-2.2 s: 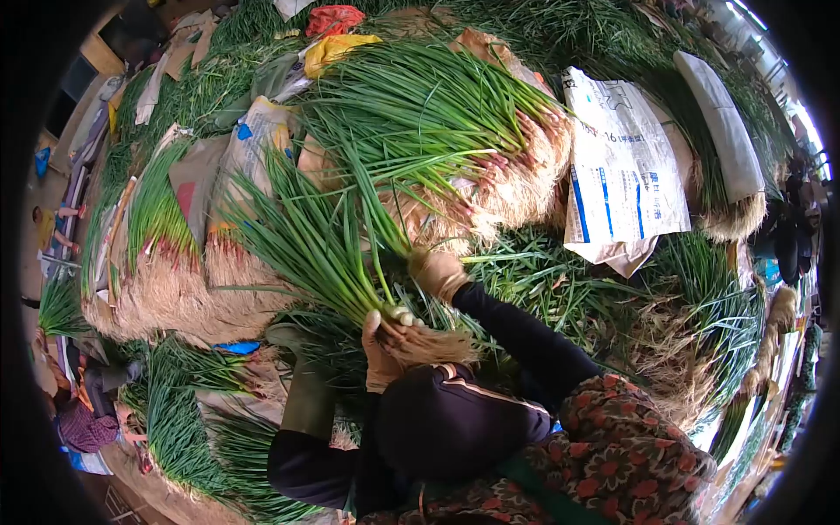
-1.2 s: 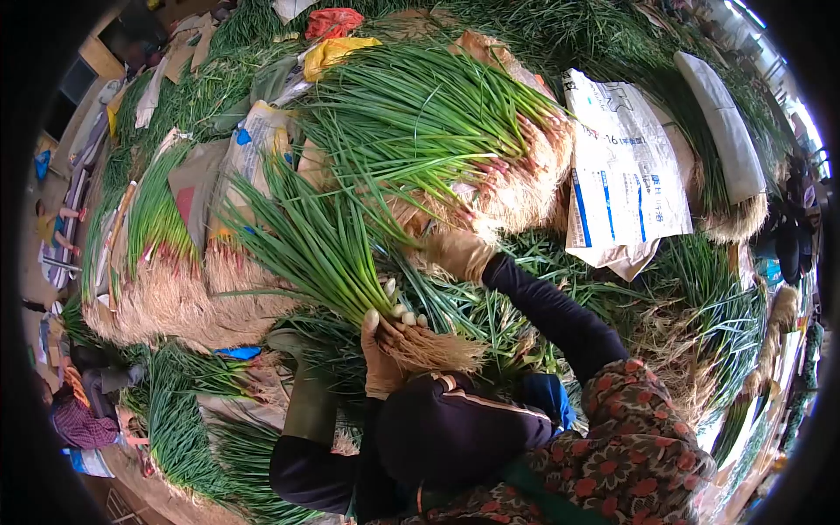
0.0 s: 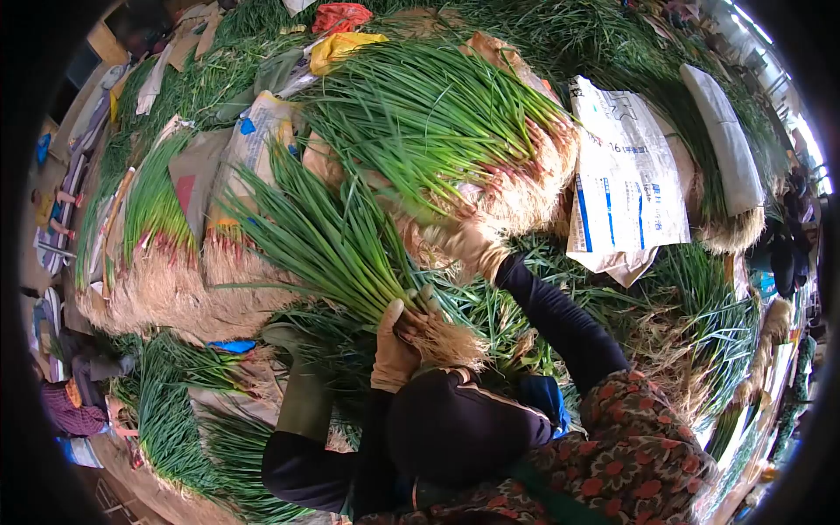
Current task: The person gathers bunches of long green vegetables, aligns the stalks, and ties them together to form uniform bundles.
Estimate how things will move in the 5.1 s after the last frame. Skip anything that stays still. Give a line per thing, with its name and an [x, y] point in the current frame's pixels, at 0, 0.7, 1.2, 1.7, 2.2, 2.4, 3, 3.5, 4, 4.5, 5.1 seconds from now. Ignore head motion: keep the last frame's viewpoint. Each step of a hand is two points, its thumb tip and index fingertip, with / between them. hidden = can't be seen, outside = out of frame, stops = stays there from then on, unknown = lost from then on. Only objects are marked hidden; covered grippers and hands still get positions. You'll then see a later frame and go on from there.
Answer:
large bunch of green onions: [352, 265] [365, 262] [354, 259] [360, 250] [369, 258] [368, 266] [363, 263] [384, 257] [364, 266] [346, 267] [346, 260]
left hand: [395, 302]/[415, 303] [401, 305]/[427, 313] [384, 281]/[410, 281] [399, 287]/[422, 275] [410, 295]/[431, 293] [406, 304]/[421, 317] [396, 304]/[415, 293] [417, 300]/[431, 303] [400, 311]/[417, 311] [373, 314]/[399, 291] [381, 305]/[413, 299]
right hand: [433, 231]/[428, 223] [433, 268]/[427, 241] [710, 340]/[721, 322] [469, 214]/[465, 205] [441, 270]/[436, 269] [414, 283]/[419, 288] [457, 227]/[470, 217] [427, 278]/[423, 276] [435, 319]/[438, 315] [428, 282]/[430, 270] [399, 276]/[399, 268]

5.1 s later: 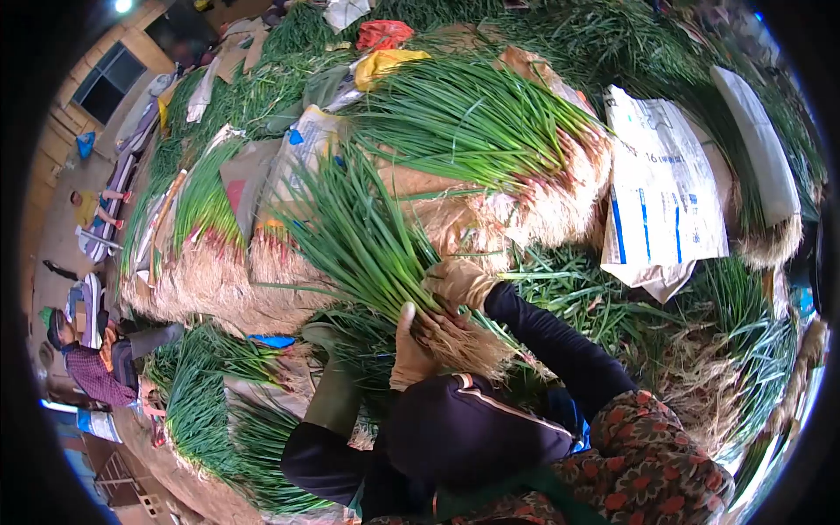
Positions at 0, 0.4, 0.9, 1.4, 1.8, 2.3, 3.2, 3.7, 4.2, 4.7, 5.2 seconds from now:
large bunch of green onions: [378, 260] [371, 257] [327, 283] [230, 315] [212, 364] [217, 354] [219, 356] [193, 335] [208, 359] [202, 361] [175, 442]
left hand: [409, 303]/[440, 300] [424, 300]/[437, 311] [409, 304]/[428, 293] [366, 317]/[378, 319] [329, 319]/[346, 305] [343, 298]/[362, 285] [335, 255]/[346, 256] [239, 402]/[247, 395] [258, 463]/[264, 449] [236, 430]/[243, 410] [226, 453]/[227, 450]
right hand: [429, 279]/[431, 272] [439, 277]/[443, 263] [426, 253]/[418, 243] [218, 332]/[204, 314] [400, 269]/[382, 272] [428, 255]/[411, 255] [428, 300]/[423, 295] [451, 317]/[445, 301] [285, 278]/[283, 273] [260, 380]/[240, 345] [313, 377]/[302, 373]

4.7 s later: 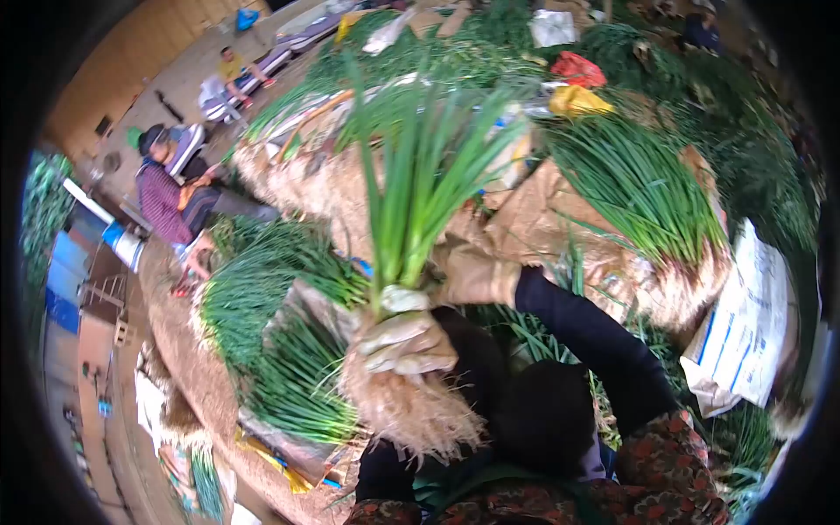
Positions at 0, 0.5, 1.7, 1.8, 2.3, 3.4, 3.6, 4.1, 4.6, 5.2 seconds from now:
large bunch of green onions: [404, 243] [361, 296] [312, 381] [305, 375] hidden hidden hidden hidden hidden hidden
left hand: [381, 325]/[408, 310] [367, 341]/[400, 336] [364, 368]/[367, 369] [367, 370]/[375, 366] [597, 261]/[605, 254] [560, 314]/[560, 303] [556, 333]/[557, 322] [534, 341]/[537, 334] [519, 333]/[521, 329] [583, 315]/[584, 310]
right hand: [430, 293]/[424, 254] [482, 317]/[470, 309] [720, 356]/[724, 348] [706, 347]/[707, 337] [674, 321]/[680, 311] [565, 327]/[565, 315] [577, 359]/[584, 334] [671, 269]/[672, 257] [659, 311]/[660, 305] [625, 297]/[630, 296]

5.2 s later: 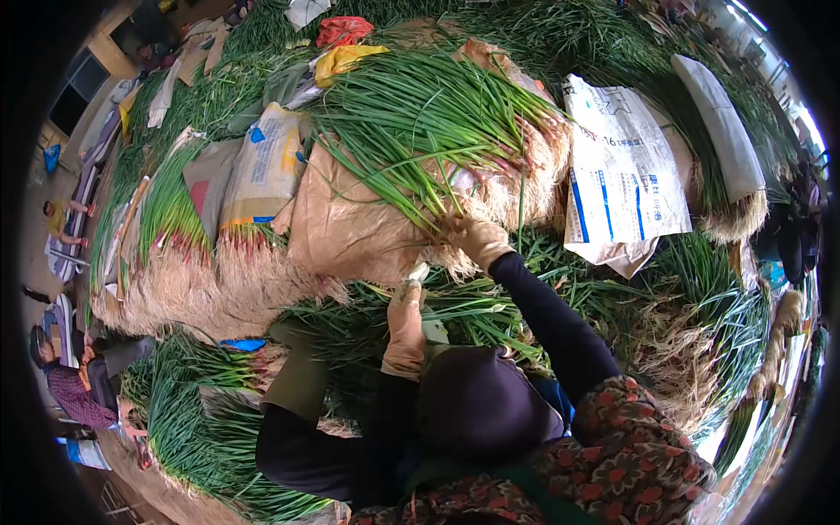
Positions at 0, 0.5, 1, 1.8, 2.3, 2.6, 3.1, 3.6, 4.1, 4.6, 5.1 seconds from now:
small bunch of green onions: hidden [385, 243] [368, 266] [372, 269] [337, 299] [350, 297] [364, 275] [367, 268] [368, 254] [365, 261] [365, 260]
left hand: [414, 282]/[416, 274] [407, 285]/[421, 276] [399, 298]/[408, 296] [416, 310]/[415, 306] [364, 306]/[374, 300] [380, 306]/[396, 307] [405, 286]/[414, 274] [403, 282]/[412, 292] [418, 293]/[431, 296] [412, 287]/[418, 277] [419, 293]/[421, 294]
right hand: [451, 235]/[460, 229] [450, 297]/[439, 299] [406, 281]/[410, 277] [398, 294]/[403, 292] [464, 267]/[462, 254] [476, 230]/[467, 234] [673, 303]/[676, 294] [418, 299]/[412, 287] [435, 272]/[432, 270] [440, 272]/[431, 259] [429, 279]/[435, 273]

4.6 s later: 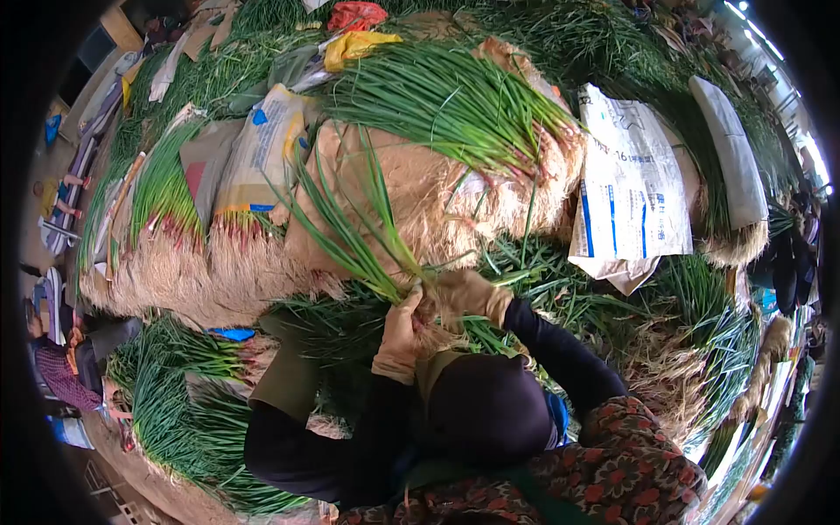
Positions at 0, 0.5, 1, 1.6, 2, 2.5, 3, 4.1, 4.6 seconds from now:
small bunch of green onions: [367, 262] [367, 261] [356, 282] [325, 285] [375, 280] [209, 299] [358, 247] [370, 269] [330, 297]
left hand: [415, 293]/[422, 283] [421, 299]/[423, 300] [394, 315]/[402, 315] [366, 305]/[371, 306] [399, 321]/[404, 328] [241, 303]/[256, 275] [405, 281]/[413, 284] [408, 303]/[414, 317] [365, 330]/[372, 322]
right hand: [445, 279]/[436, 264] [433, 284]/[438, 279] [407, 276]/[390, 281] [432, 306]/[430, 298] [432, 271]/[444, 264] [534, 349]/[523, 333] [446, 284]/[431, 274] [413, 285]/[407, 282] [441, 317]/[436, 316]

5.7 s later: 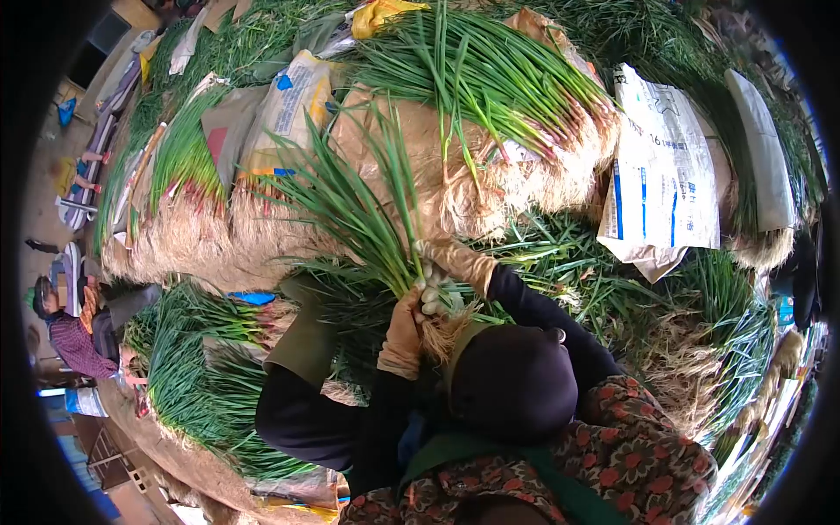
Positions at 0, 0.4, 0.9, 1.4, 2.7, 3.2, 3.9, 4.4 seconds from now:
small bunch of green onions: [381, 247] [366, 251] [344, 247] [352, 228] [371, 248] [263, 241] [390, 215] [386, 213]
left hand: [415, 285]/[426, 286] [400, 291]/[412, 284] [382, 281]/[392, 275] [405, 255]/[416, 254] [414, 286]/[422, 291] [280, 267]/[290, 255] [441, 253]/[449, 263] [426, 246]/[443, 241]
right hand: [424, 249]/[422, 246] [445, 291]/[448, 280] [435, 272]/[431, 264] [434, 214]/[428, 208] [452, 246]/[452, 244] [539, 236]/[534, 219] [443, 223]/[441, 226] [537, 151]/[543, 147]

